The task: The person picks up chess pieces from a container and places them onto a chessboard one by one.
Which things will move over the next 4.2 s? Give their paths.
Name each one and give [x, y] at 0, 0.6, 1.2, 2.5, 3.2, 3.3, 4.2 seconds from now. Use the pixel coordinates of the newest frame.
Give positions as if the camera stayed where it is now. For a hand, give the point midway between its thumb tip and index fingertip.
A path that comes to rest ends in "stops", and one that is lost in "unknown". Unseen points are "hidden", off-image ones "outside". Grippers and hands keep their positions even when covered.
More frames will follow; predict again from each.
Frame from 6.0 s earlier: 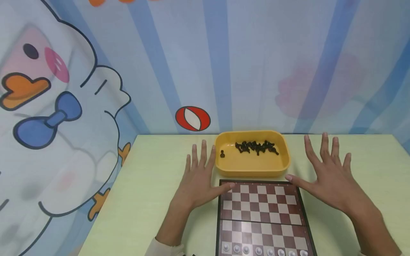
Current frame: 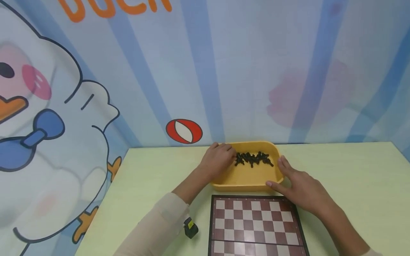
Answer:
black chess piece: hidden [227, 161] [226, 167] [229, 174] [222, 178] [222, 178] [221, 185]
left hand: [231, 155] [229, 156] [227, 163] [226, 171] [221, 174] [221, 175] [219, 180]

